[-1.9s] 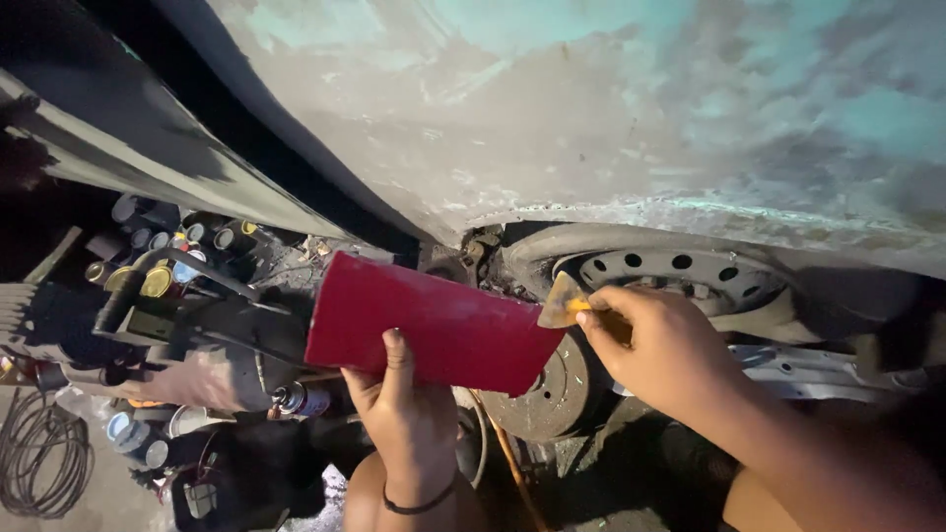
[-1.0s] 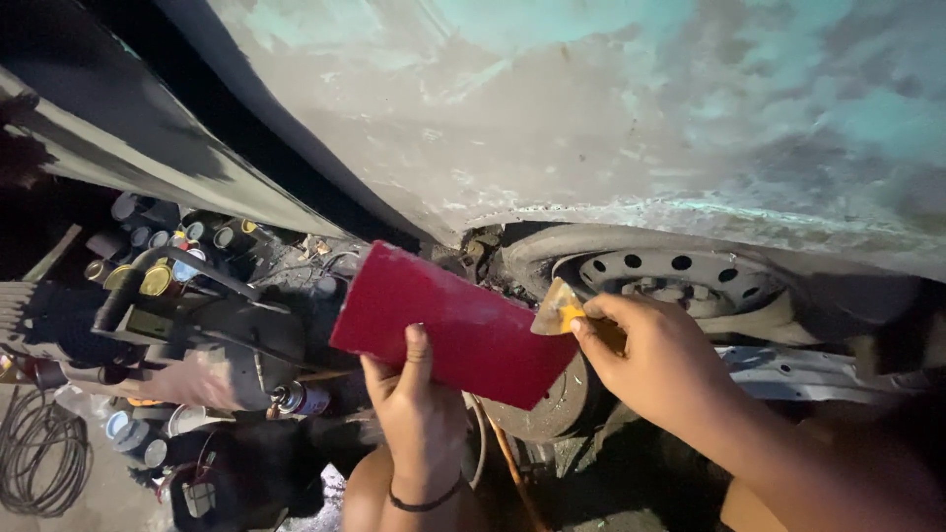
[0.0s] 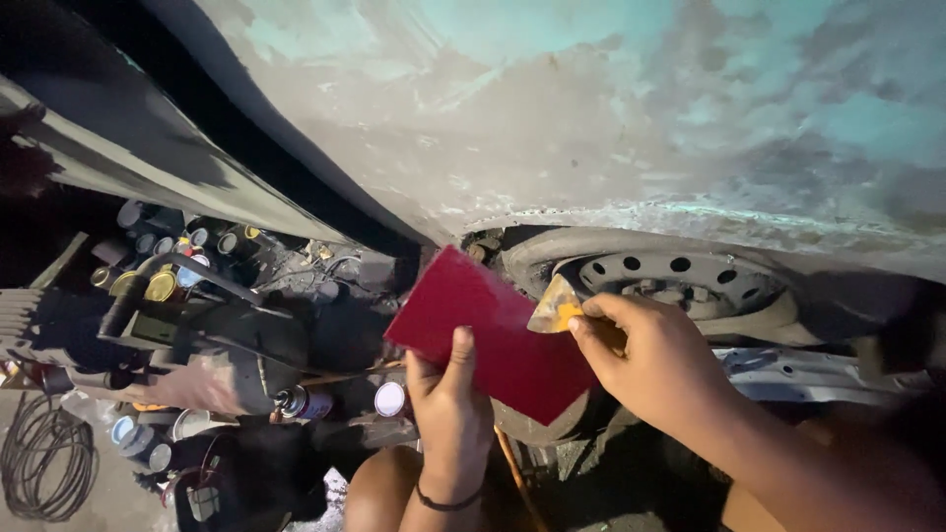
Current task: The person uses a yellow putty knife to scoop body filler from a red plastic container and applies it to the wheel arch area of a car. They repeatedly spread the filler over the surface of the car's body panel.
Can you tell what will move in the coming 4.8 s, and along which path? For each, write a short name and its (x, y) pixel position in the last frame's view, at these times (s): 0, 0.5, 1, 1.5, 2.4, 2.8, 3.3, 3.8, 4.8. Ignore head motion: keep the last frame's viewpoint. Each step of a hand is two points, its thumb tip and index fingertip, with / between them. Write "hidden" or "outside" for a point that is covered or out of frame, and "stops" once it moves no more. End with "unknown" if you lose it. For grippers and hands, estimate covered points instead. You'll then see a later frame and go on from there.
red rectangular mixing board: (488, 334) (494, 334) (526, 342) (528, 346) (526, 354) stops
yellow putty knife: (560, 309) (565, 303) (571, 297) (576, 292) (580, 290) (586, 282) (597, 271) (600, 270) (593, 276)
left hand: (459, 334)/(448, 311) (464, 330)/(448, 301) (498, 336)/(491, 318) (504, 336)/(496, 313) (508, 340)/(503, 318) (513, 342)/(509, 319) (511, 343)/(507, 326) (518, 346)/(512, 326) (513, 343)/(506, 321)
right hand: (577, 327)/(583, 322) (581, 324)/(586, 320) (586, 316)/(593, 316) (589, 312)/(591, 313) (591, 311)/(592, 311) (597, 304)/(596, 312) (607, 297)/(609, 316) (608, 296)/(604, 310) (603, 301)/(604, 321)

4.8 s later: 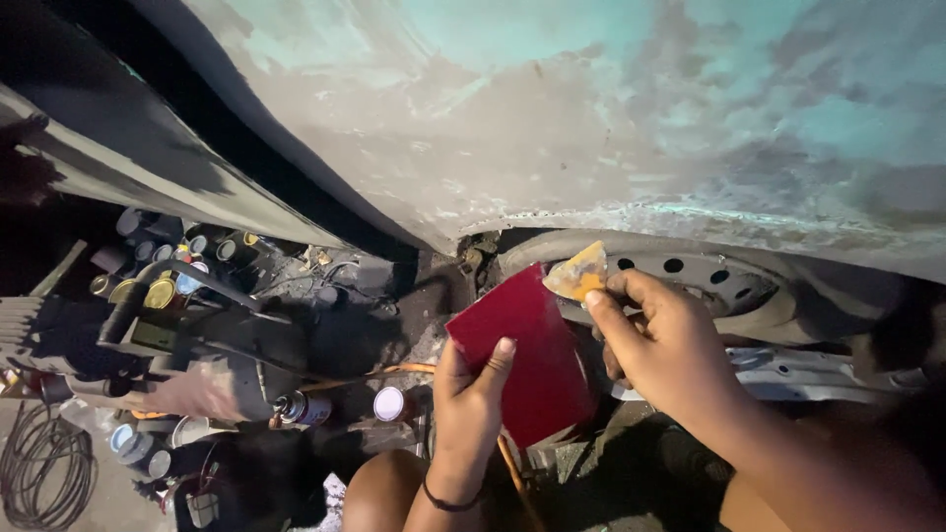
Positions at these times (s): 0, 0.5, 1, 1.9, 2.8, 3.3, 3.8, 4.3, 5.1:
red rectangular mixing board: (523, 353) (523, 354) (522, 355) (486, 341) stops
yellow putty knife: (584, 276) (589, 274) (594, 267) (599, 304) (585, 289) (590, 295) (588, 298) (574, 301) (604, 290)
left hand: (506, 343)/(500, 322) (507, 341)/(501, 322) (510, 346)/(504, 328) (468, 331)/(464, 315) (468, 333)/(464, 314) (463, 331)/(457, 313) (462, 333)/(453, 315) (461, 332)/(452, 311) (454, 329)/(444, 309)
right hand: (593, 300)/(595, 320) (599, 299)/(600, 320) (602, 291)/(601, 301) (552, 336)/(591, 340) (573, 304)/(610, 341) (547, 336)/(636, 329) (553, 330)/(624, 338) (551, 336)/(590, 320) (564, 324)/(580, 308)

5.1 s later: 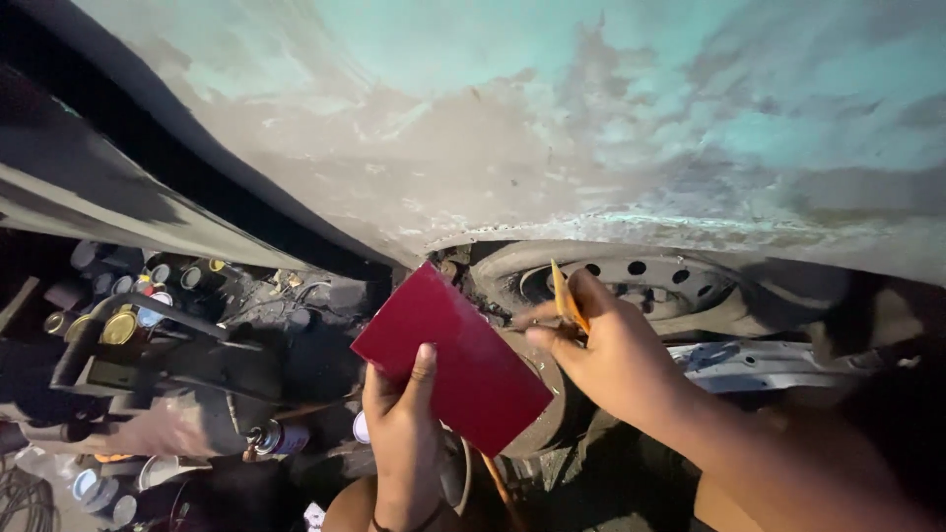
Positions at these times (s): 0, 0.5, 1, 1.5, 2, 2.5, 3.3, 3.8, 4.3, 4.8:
red rectangular mixing board: (452, 356) (450, 356) (460, 367) (442, 359) (434, 356) (442, 359) (465, 365) (462, 363) (515, 396) (489, 358)
yellow putty knife: (568, 299) (582, 290) (577, 294) (550, 322) (557, 320) (577, 294) (601, 284) (575, 300) (600, 296) (617, 323)
left hand: (423, 348)/(412, 328) (421, 346)/(410, 324) (412, 347)/(404, 327) (393, 344)/(377, 326) (383, 342)/(367, 323) (387, 346)/(373, 323) (445, 354)/(428, 337) (425, 350)/(420, 331) (495, 382)/(480, 343) (478, 371)/(482, 360)
right hand: (531, 335)/(546, 318) (538, 323)/(557, 314) (541, 317)/(577, 321) (512, 393)/(536, 350) (526, 385)/(539, 338) (551, 317)/(545, 304) (549, 325)/(552, 325) (538, 330)/(542, 319) (541, 341)/(554, 332) (536, 349)/(545, 310)

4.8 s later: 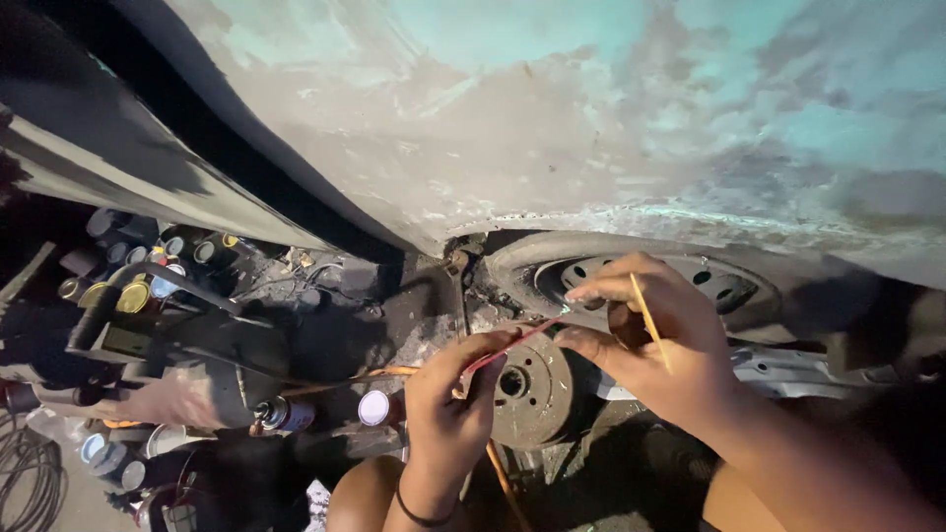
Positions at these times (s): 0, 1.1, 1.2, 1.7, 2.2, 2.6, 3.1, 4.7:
red rectangular mixing board: (510, 346) (505, 351) (492, 349) (455, 375) (457, 399) (487, 415) (534, 416) (502, 404)
yellow putty knife: (647, 318) (645, 298) (624, 291) (557, 312) (518, 382) (523, 358) (596, 299) (582, 325)
left hand: (499, 358)/(504, 347) (498, 363)/(491, 333) (474, 346)/(460, 324) (392, 318)/(406, 311) (437, 306)/(465, 307) (515, 346)/(515, 354) (530, 346)/(551, 356) (449, 333)/(461, 315)
right hand: (561, 339)/(574, 299) (607, 289)/(624, 294) (592, 289)/(609, 298) (567, 333)/(601, 361) (536, 401)/(534, 406) (542, 380)/(536, 382) (614, 329)/(585, 323) (627, 274)/(556, 311)

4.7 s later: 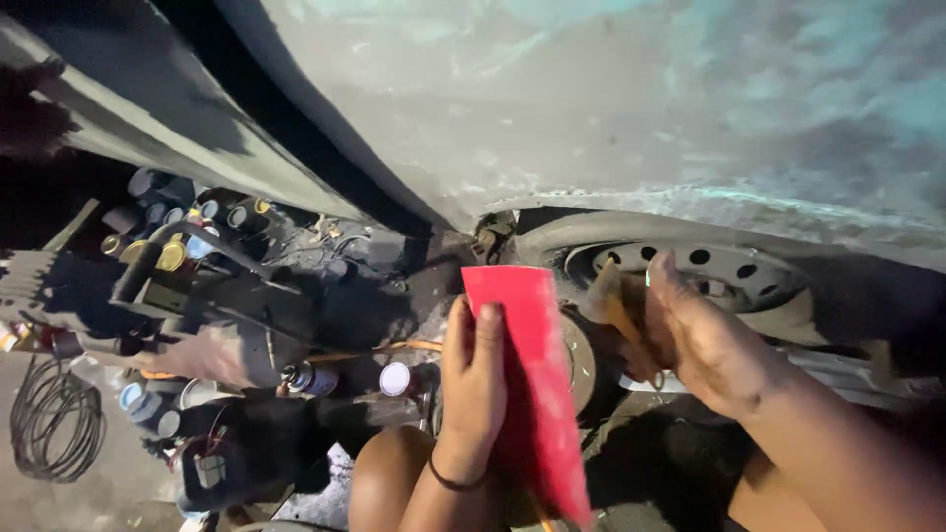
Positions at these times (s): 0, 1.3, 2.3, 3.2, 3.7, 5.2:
red rectangular mixing board: (529, 384) (558, 401) (501, 322) (504, 327) (508, 343) (499, 346)
yellow putty knife: (618, 310) (613, 274) (578, 297) (581, 293) (581, 290) (621, 255)
left hand: (480, 310)/(490, 293) (536, 325)/(554, 320) (465, 324)/(462, 307) (454, 311)/(450, 288) (466, 311)/(469, 299) (444, 302)/(447, 288)
right hand: (673, 259)/(591, 295) (599, 362)/(598, 316) (592, 319)/(581, 332) (592, 312)/(590, 332) (593, 312)/(585, 326) (649, 291)/(636, 239)

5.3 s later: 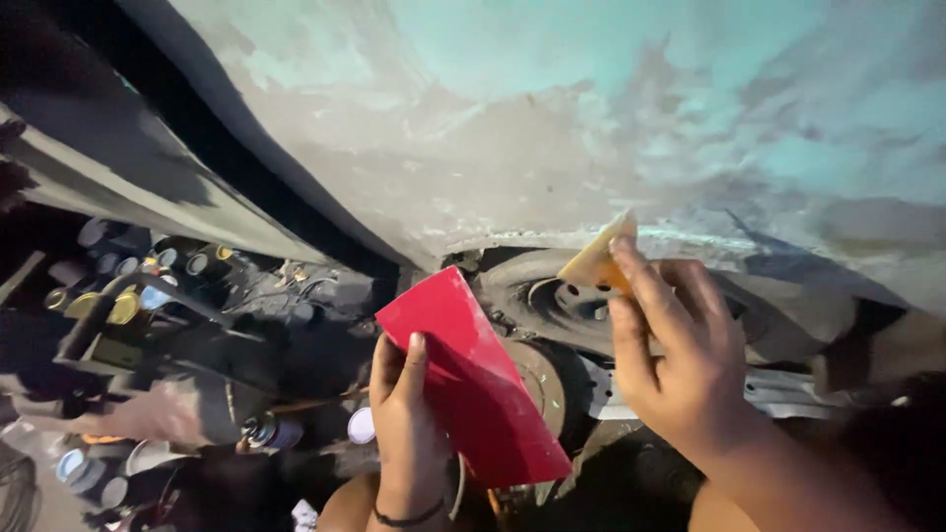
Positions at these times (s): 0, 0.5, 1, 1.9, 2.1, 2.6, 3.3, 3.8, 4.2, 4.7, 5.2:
red rectangular mixing board: (471, 381) (467, 384) (469, 382) (457, 386) (453, 385) (458, 387) (458, 390) (461, 389) (472, 395) (471, 399) (447, 408)
yellow putty knife: (603, 259) (615, 209) (633, 196) (626, 183) (634, 212) (654, 177) (639, 233) (654, 172) (639, 217) (623, 223) (492, 357)
left hand: (417, 338)/(419, 321) (414, 341)/(416, 325) (415, 342)/(418, 326) (403, 348)/(405, 334) (399, 349)/(400, 332) (404, 350)/(404, 331) (403, 354)/(404, 336) (407, 352)/(410, 342) (416, 354)/(420, 334) (414, 351)/(414, 329) (380, 357)/(385, 341)
right hand: (621, 298)/(618, 249) (615, 271)/(626, 209) (637, 253)/(642, 195) (660, 228)/(642, 184) (656, 270)/(644, 209) (649, 228)/(663, 179) (649, 272)/(642, 232) (665, 226)/(673, 177) (636, 266)/(646, 209) (617, 282)/(619, 219) (542, 382)/(499, 342)

